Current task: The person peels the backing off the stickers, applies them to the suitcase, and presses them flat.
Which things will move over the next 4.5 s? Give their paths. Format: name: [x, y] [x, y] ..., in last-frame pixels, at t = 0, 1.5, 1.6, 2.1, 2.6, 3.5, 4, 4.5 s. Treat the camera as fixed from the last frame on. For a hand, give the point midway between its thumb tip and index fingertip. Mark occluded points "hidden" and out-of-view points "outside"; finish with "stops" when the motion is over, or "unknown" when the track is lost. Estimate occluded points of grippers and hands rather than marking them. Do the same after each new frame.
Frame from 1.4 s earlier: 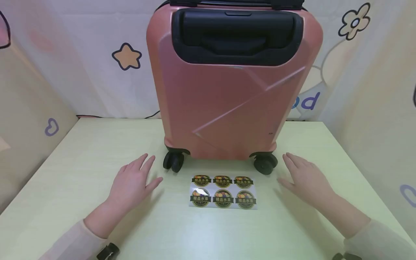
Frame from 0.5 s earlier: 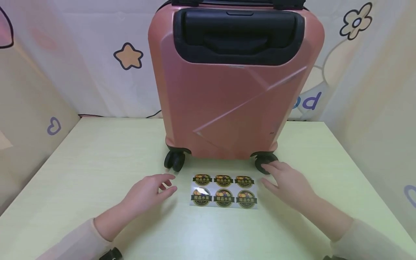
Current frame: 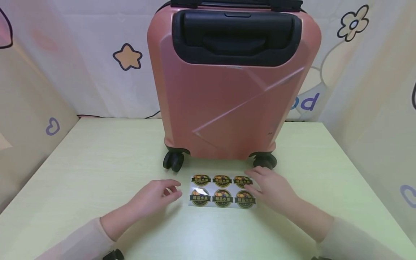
round black and gold fruit sticker: [200, 197] [202, 196] [202, 195] [205, 190] [206, 187] stops
left hand: [186, 186] [194, 197] [195, 196] [200, 190] [202, 188] [205, 190] stops
right hand: [245, 176] [212, 193] [211, 193] [209, 191] stops

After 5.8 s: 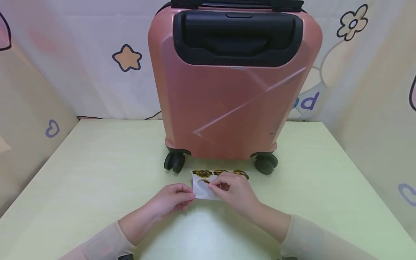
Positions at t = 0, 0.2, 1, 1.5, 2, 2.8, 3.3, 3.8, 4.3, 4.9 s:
round black and gold fruit sticker: [208, 183] [211, 181] [214, 180] [214, 178] [214, 173] [218, 168] [215, 166] [214, 165] [213, 162] [220, 144]
left hand: [199, 191] [198, 191] [198, 191] [197, 183] [212, 173] [213, 173] [210, 170] [209, 170] [207, 165] [185, 140]
right hand: [211, 185] [215, 182] [222, 177] [222, 174] [221, 169] [218, 176] [223, 174] [227, 163] [226, 165] [233, 150]

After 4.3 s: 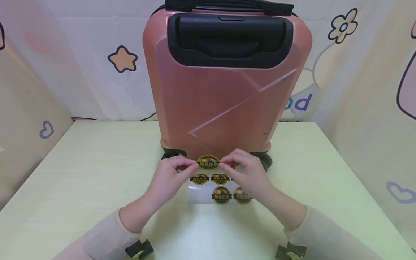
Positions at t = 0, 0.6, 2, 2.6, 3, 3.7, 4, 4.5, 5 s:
round black and gold fruit sticker: [208, 162] [215, 144] [204, 126] [199, 119] [196, 114] [188, 100] [184, 95] [181, 88] [178, 86]
left hand: [202, 165] [180, 140] [164, 125] [159, 114] [157, 106] [159, 90] [159, 85] [164, 81] [165, 77]
right hand: [221, 164] [227, 149] [218, 131] [214, 125] [211, 120] [205, 109] [200, 105] [198, 100] [195, 98]

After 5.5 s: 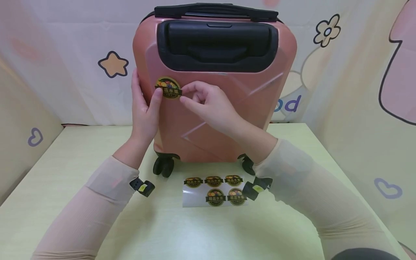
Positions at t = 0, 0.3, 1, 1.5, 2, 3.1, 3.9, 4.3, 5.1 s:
left hand: [156, 79] [154, 79] [156, 78] [152, 74] [159, 67] [158, 68] [165, 70] [161, 68] [164, 71]
right hand: [185, 100] [185, 100] [184, 100] [184, 100] [185, 100] [185, 101] [184, 101] [185, 102] [196, 95]

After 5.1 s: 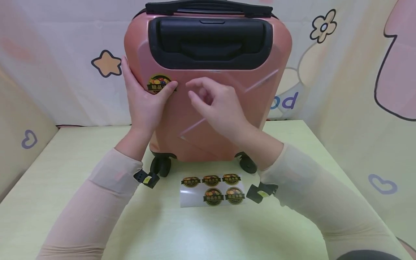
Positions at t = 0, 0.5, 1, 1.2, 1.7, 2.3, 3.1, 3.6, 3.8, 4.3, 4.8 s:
left hand: [157, 70] [158, 70] [149, 69] [153, 68] [160, 72] [149, 73] [173, 99] [183, 119] [187, 121] [194, 109] [193, 108]
right hand: [191, 94] [207, 75] [206, 77] stops

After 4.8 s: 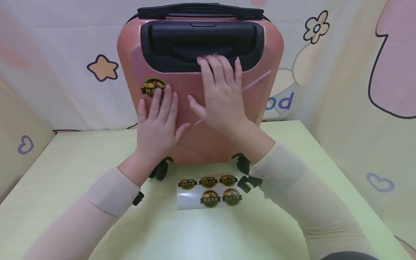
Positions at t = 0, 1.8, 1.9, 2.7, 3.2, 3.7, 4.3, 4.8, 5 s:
left hand: [187, 110] [185, 127] [179, 118] [179, 136] unknown

